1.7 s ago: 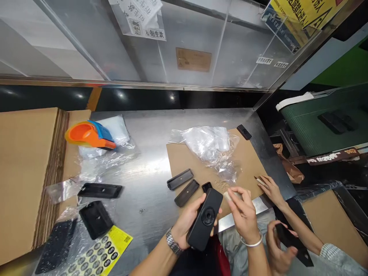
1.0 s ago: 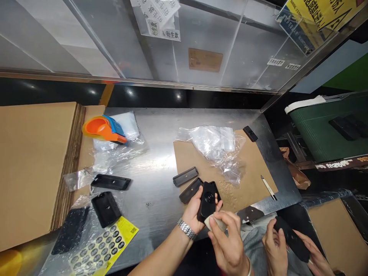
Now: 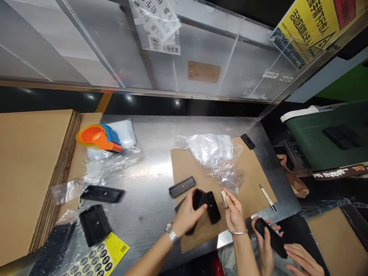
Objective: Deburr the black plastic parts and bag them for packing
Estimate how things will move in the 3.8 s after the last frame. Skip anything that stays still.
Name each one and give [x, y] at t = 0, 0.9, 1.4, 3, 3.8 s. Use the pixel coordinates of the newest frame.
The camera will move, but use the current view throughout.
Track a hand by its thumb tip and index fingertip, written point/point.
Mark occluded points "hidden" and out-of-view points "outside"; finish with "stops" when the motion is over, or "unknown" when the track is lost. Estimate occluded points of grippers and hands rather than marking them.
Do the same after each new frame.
black plastic shell: [198, 200] [187, 183] [182, 188] stops
black plastic shell: [248, 141] [249, 138] [242, 154] [211, 248] [213, 261]
small off-white sponge: [224, 199] [249, 154] [240, 172] [223, 255] [225, 227]
left hand: [205, 203]/[199, 187] [184, 174]/[182, 165] [213, 179]/[210, 168] [207, 206]/[221, 217] [216, 212]/[227, 220]
right hand: [226, 194]/[223, 187] [341, 135]/[346, 131] [240, 161]/[240, 159] outside/[240, 267] [225, 245]/[220, 232]

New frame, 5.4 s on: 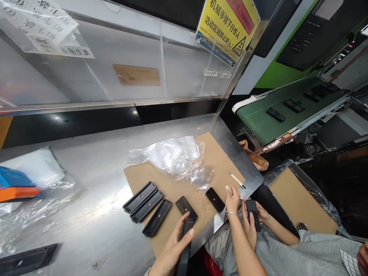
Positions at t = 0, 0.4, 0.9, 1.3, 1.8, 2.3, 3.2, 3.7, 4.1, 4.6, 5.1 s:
black plastic shell: [185, 242] [176, 229] [162, 239] stops
black plastic shell: [215, 199] [215, 199] [213, 197] [198, 209] [191, 220] [191, 229] [209, 237] [214, 236] [213, 211] [212, 205] [208, 199]
small off-white sponge: [228, 189] [234, 189] [244, 205] [260, 232] stops
left hand: [191, 228]/[190, 214] [181, 227]/[174, 216] [176, 230]/[173, 217] [190, 206]/[197, 199] [181, 213]/[197, 213] [181, 222]/[194, 220] [203, 228]/[218, 230] [209, 225]/[222, 230] [211, 209]/[217, 208] [213, 202]/[215, 204] [210, 205]/[204, 198]
right hand: [228, 187]/[229, 185] [224, 189]/[226, 184] [212, 201]/[215, 190] [197, 207]/[200, 193] [199, 227]/[198, 210] [199, 239]/[199, 217] [223, 248]/[220, 228] [229, 274]/[219, 272] [223, 247]/[218, 228] [222, 226]/[218, 213] [236, 186]/[238, 182]

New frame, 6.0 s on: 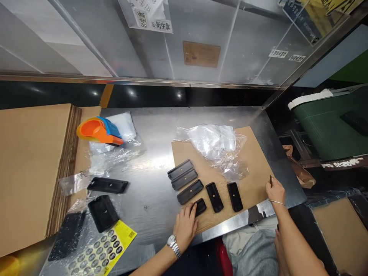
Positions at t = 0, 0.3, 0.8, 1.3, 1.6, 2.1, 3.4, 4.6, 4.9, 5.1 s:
black plastic shell: [195, 209] [194, 210] [190, 222] stops
black plastic shell: [214, 197] [214, 197] [216, 198] [219, 214] [218, 216] [214, 217] [192, 234] [190, 249] [191, 244] [190, 230]
cream-handled utility knife: [271, 182] [245, 192] [225, 206] [240, 237] [242, 237] [240, 245] [228, 254] [227, 257] [227, 254] [230, 252]
left hand: [193, 217]/[196, 204] [192, 215]/[195, 201] [205, 206]/[207, 197] [212, 214]/[222, 211] [212, 216]/[221, 215] [212, 226]/[217, 206] [205, 249]/[196, 218] [204, 257]/[197, 234] [205, 254]/[198, 227] [203, 245]/[194, 211]
right hand: [270, 183]/[269, 182] [243, 195]/[240, 192] [222, 205]/[222, 213] [231, 232]/[227, 233] [230, 234]/[226, 237] [242, 241]/[234, 225] [230, 269]/[231, 242] [232, 272]/[230, 247] [230, 268]/[232, 244] [232, 264]/[235, 238]

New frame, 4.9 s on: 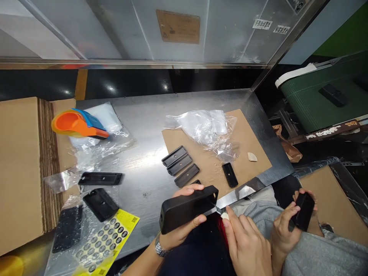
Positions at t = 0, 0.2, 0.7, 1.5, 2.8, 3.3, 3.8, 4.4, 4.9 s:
black plastic shell: [195, 184] [195, 184] [195, 184] [195, 184] [194, 190] [196, 193] [200, 199] [202, 235] [194, 232]
black plastic shell: [189, 209] [187, 198] [192, 194] [203, 187] [219, 178] stops
cream-handled utility knife: [223, 215] [226, 212] [224, 223] [232, 202] [245, 181] [251, 168] [250, 170] [258, 181] hidden
left hand: [203, 215]/[193, 193] [199, 208]/[189, 182] [198, 206]/[194, 179] [209, 197]/[206, 177] [192, 193]/[192, 183] unknown
right hand: [226, 224]/[227, 207] [227, 221]/[229, 202] [216, 218]/[210, 213] [219, 205]/[220, 197] [240, 182]/[237, 182] [251, 169]/[252, 168] [255, 168]/[254, 167] [219, 229]/[213, 218] [210, 224]/[210, 225]

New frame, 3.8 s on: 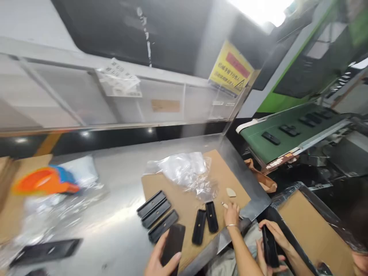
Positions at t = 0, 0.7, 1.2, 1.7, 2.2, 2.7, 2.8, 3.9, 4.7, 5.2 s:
black plastic shell: [156, 214] [156, 214] [156, 214] [156, 214] [156, 214] [156, 214] [156, 214] [156, 214] [125, 248] [117, 267]
black plastic shell: [173, 247] outside outside [160, 261] [152, 266] [152, 266] [152, 266] [152, 266] hidden hidden
black plastic shell: [163, 226] [163, 226] [163, 226] [163, 226] [151, 240] outside outside [150, 241] [137, 241] [125, 240]
cream-handled utility knife: [225, 205] [218, 211] hidden hidden hidden hidden hidden hidden hidden hidden
left hand: [177, 253]/[173, 231] outside/[174, 248] outside/[167, 251] [159, 271]/[162, 248] [138, 240]/[140, 228] [131, 257]/[146, 266] [130, 259]/[145, 269] [156, 233]/[160, 228] [130, 226]/[145, 221] [131, 234]/[142, 245]
right hand: [230, 203]/[230, 202] [186, 270]/[181, 258] [179, 267]/[180, 270] unknown

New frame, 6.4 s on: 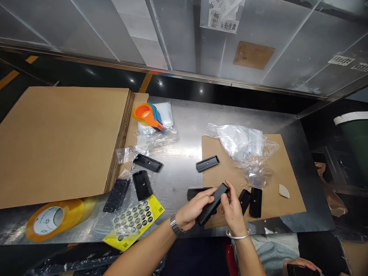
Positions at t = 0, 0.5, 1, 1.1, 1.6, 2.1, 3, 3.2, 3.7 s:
black plastic shell: [213, 204] [224, 210] [225, 213] [226, 213] [223, 216] [221, 213] [213, 178] [212, 178] [213, 173]
black plastic shell: [208, 163] [208, 163] [208, 163] [208, 163] [208, 163] [208, 163] [208, 162] [208, 164] [217, 185]
left hand: [215, 197]/[222, 189] [213, 225]/[226, 200] [215, 233]/[228, 204] [217, 231]/[228, 205] [216, 226]/[225, 208] [215, 215]/[223, 205] [203, 170]/[204, 159] [203, 172]/[206, 162] [210, 196]/[213, 179]
right hand: [222, 193]/[224, 182] [234, 193]/[233, 186] [235, 199]/[236, 189] [235, 199]/[236, 189] [232, 202]/[235, 191] [231, 198]/[232, 190] [219, 168]/[225, 174] [219, 169]/[223, 174] [236, 181]/[234, 174]

